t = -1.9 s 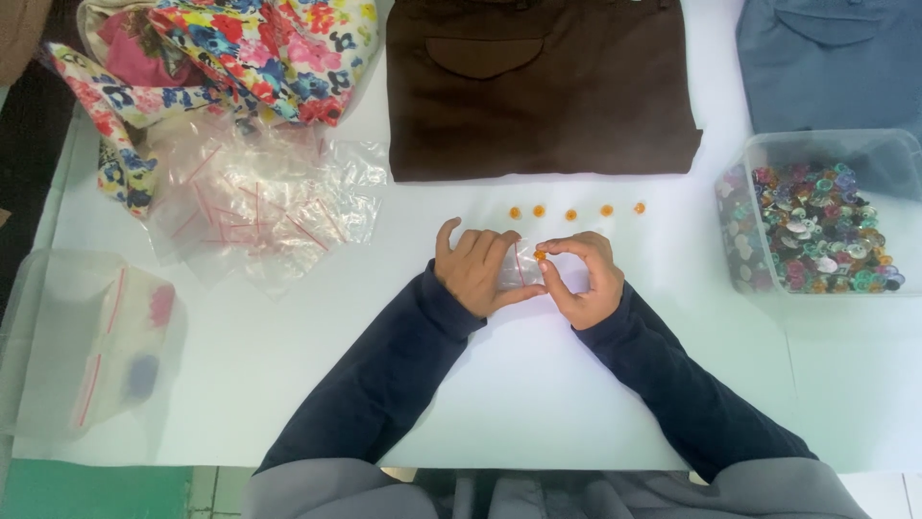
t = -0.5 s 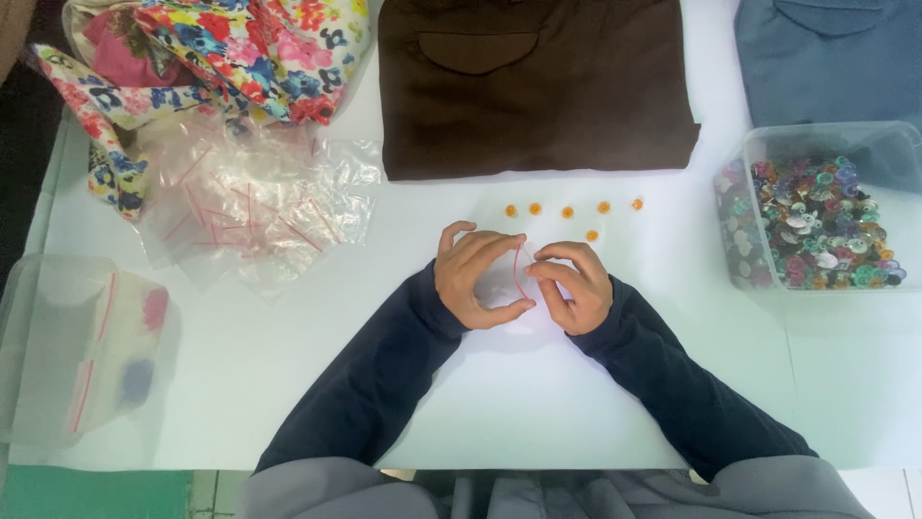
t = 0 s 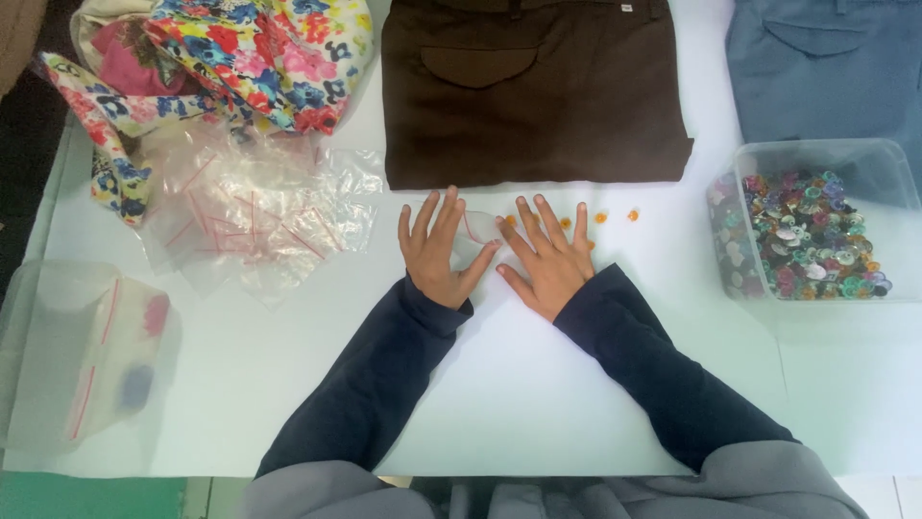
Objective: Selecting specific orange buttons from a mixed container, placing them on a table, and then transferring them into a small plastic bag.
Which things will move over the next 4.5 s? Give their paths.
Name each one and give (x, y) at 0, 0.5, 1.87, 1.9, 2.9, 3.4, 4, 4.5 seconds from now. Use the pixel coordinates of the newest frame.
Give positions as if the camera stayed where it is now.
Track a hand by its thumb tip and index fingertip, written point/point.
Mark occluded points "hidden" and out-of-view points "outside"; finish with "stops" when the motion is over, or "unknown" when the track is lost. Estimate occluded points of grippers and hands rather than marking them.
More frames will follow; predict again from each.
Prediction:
small clear zip bag with red seal: (474, 238) (490, 242) (506, 259) (506, 258) (475, 239) (517, 264) (506, 248) (547, 246)
orange button: (510, 221) (552, 231) hidden hidden hidden hidden hidden hidden
orange button: (534, 216) (534, 216) (558, 258) (556, 257) hidden hidden hidden hidden
orange button: (565, 223) (565, 223) (565, 223) (565, 223) (551, 245) (543, 257) hidden hidden
left hand: (495, 238)/(462, 201) (514, 249)/(490, 207) (532, 274)/(514, 228) (532, 273)/(513, 227) (504, 242)/(464, 199) (533, 284)/(528, 233) (531, 266)/(505, 213) (564, 265)/(553, 212)
right hand: (497, 260)/(499, 219) (537, 273)/(536, 238) (558, 258)/(566, 257) (556, 259)/(566, 260) (542, 251)/(533, 248) (546, 262)/(560, 256) (577, 255)/(559, 225) (575, 253)/(571, 257)

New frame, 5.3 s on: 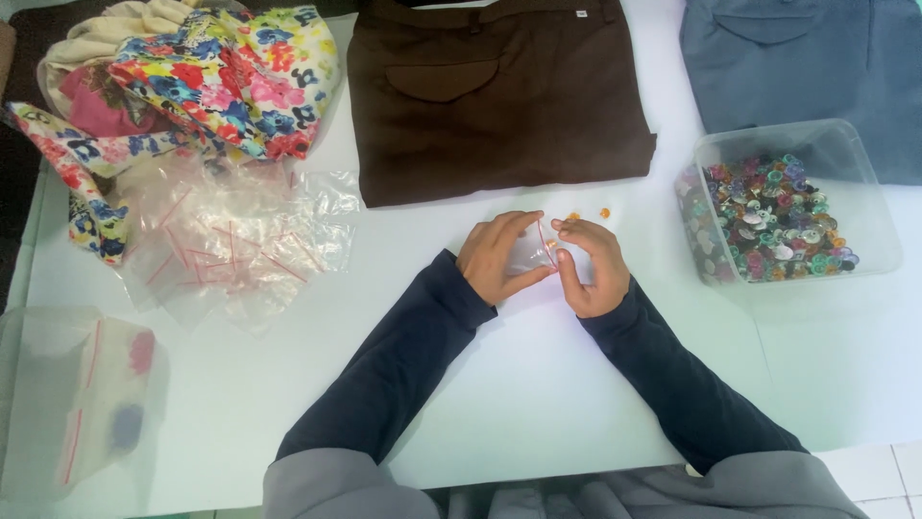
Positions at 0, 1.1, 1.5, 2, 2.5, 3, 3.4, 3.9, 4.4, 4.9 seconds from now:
small clear zip bag with red seal: (530, 251) (521, 260) (522, 264) (485, 234) (519, 262) (517, 266) (518, 265) (533, 252) (522, 229) (545, 221)
orange button: (573, 218) (558, 256) hidden hidden hidden hidden hidden hidden hidden hidden
orange button: (605, 213) (605, 213) (588, 225) (566, 241) (542, 258) (544, 261) hidden hidden hidden hidden
left hand: (552, 270)/(542, 213) (544, 277)/(525, 228) (542, 285)/(526, 232) (517, 243)/(477, 202) (535, 275)/(529, 231) (538, 284)/(524, 236) (541, 284)/(523, 237) (542, 280)/(520, 222) (528, 250)/(524, 236) (529, 256)/(530, 242)
right hand: (560, 242)/(558, 232) (557, 260)/(564, 253) (564, 237)/(563, 221) (550, 250)/(534, 245) (545, 262)/(541, 251) (550, 262)/(541, 252) (549, 279)/(536, 252) (558, 247)/(580, 226) (535, 256)/(531, 250) (531, 258)/(537, 243)

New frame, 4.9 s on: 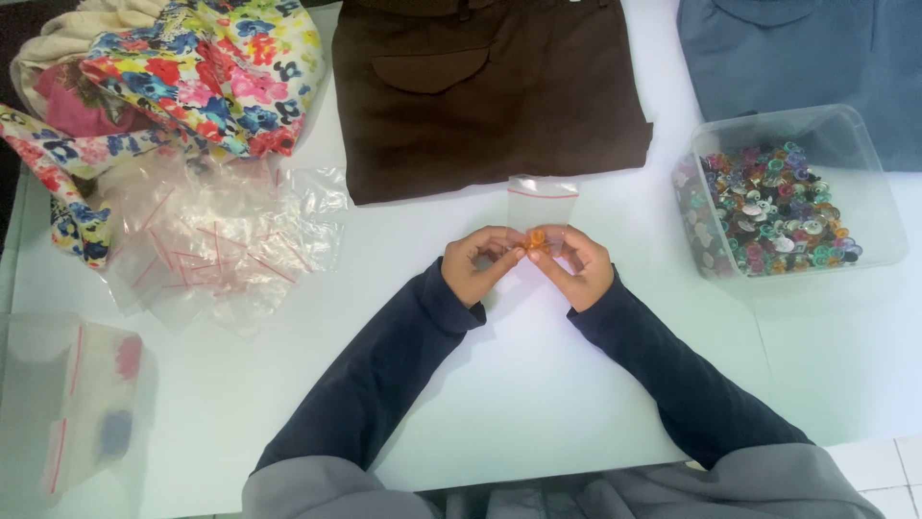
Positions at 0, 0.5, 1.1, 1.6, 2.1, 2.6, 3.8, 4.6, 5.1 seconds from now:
small clear zip bag with red seal: (540, 213) (543, 213) (529, 217) (537, 210) (533, 230) (542, 235) (546, 215) (538, 216) (537, 216)

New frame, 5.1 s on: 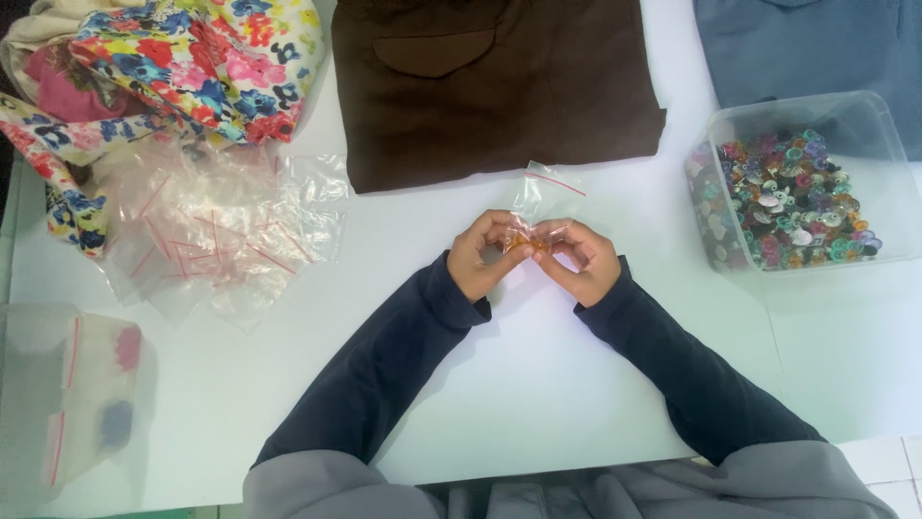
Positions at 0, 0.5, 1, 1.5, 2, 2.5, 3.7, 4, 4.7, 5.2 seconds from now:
small clear zip bag with red seal: (542, 206) (546, 203) (545, 196) (550, 207) (541, 194) (541, 198) (537, 206) (546, 219) (553, 227) (548, 230)
left hand: (533, 250)/(524, 225) (532, 253)/(525, 224) (529, 251)/(523, 223) (528, 245)/(524, 226) (531, 247)/(524, 223) (520, 235)/(520, 220) (534, 246)/(525, 224) stops
right hand: (530, 255)/(533, 234) (534, 250)/(537, 230) (540, 248)/(541, 228) (537, 247)/(542, 229) (560, 236)/(550, 219) (561, 230)/(557, 216) (540, 236)/(541, 229) stops

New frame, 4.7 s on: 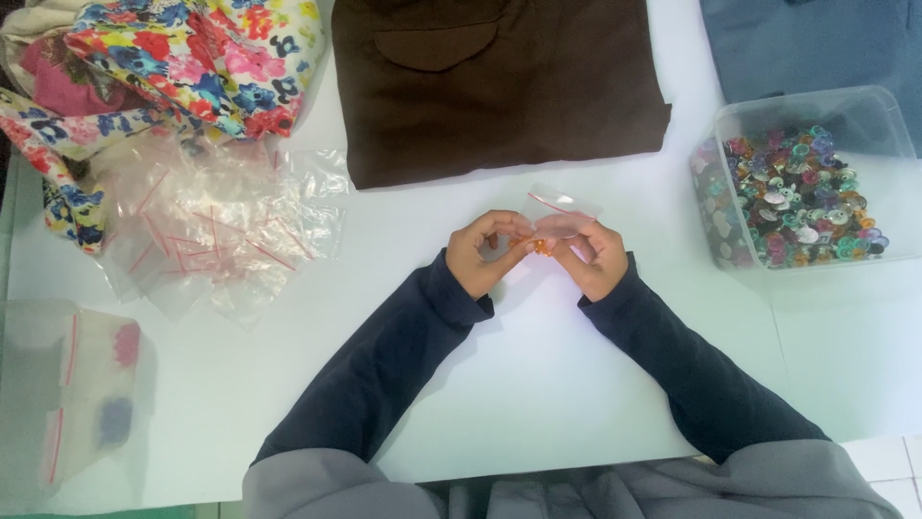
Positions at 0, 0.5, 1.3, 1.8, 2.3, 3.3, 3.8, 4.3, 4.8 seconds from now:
small clear zip bag with red seal: (555, 223) (550, 226) (568, 225) (569, 217) (561, 215) (559, 219) (554, 216) (558, 196) (527, 226)
left hand: (535, 244)/(529, 224) (530, 239)/(523, 225) (537, 253)/(523, 221) (537, 255)/(524, 213) (533, 248)/(529, 219) (521, 250)/(525, 227) (522, 249)/(526, 226) (523, 230)/(524, 222) (520, 233)/(523, 231)
right hand: (541, 236)/(539, 231) (543, 239)/(543, 230) (533, 247)/(539, 234) (538, 241)/(539, 229) (545, 233)/(555, 229) (544, 243)/(552, 229) (545, 244)/(549, 230) (557, 234)/(558, 219) (541, 244)/(540, 231)

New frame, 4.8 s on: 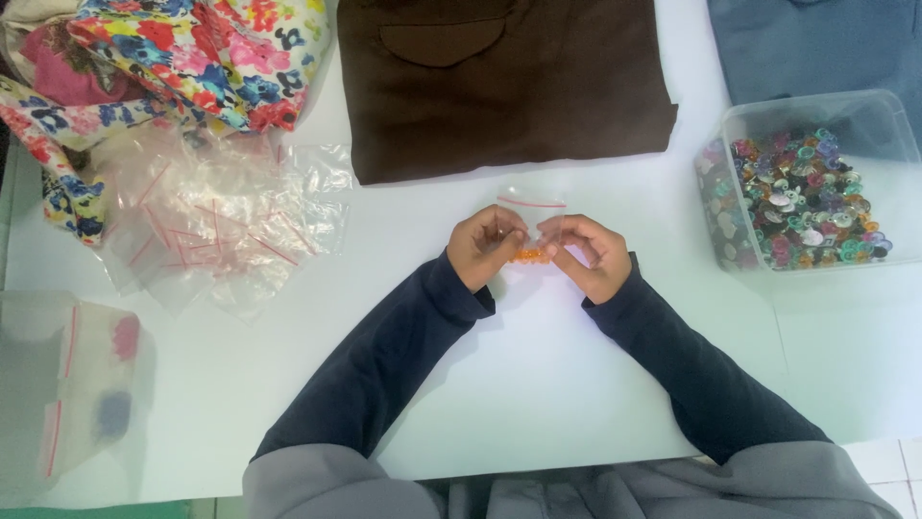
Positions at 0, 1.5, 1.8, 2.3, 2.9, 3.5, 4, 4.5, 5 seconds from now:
small clear zip bag with red seal: (530, 225) (539, 263) (536, 276) (532, 276) (535, 268) (537, 256) (539, 254) (538, 259) (534, 260)
right hand: (543, 243)/(543, 230) (556, 226)/(558, 229) (544, 238)/(545, 238) (542, 238)/(542, 239) (553, 231)/(551, 232) (567, 221)/(563, 224) (569, 221)/(565, 224) (561, 227)/(562, 228) (557, 227)/(560, 229)

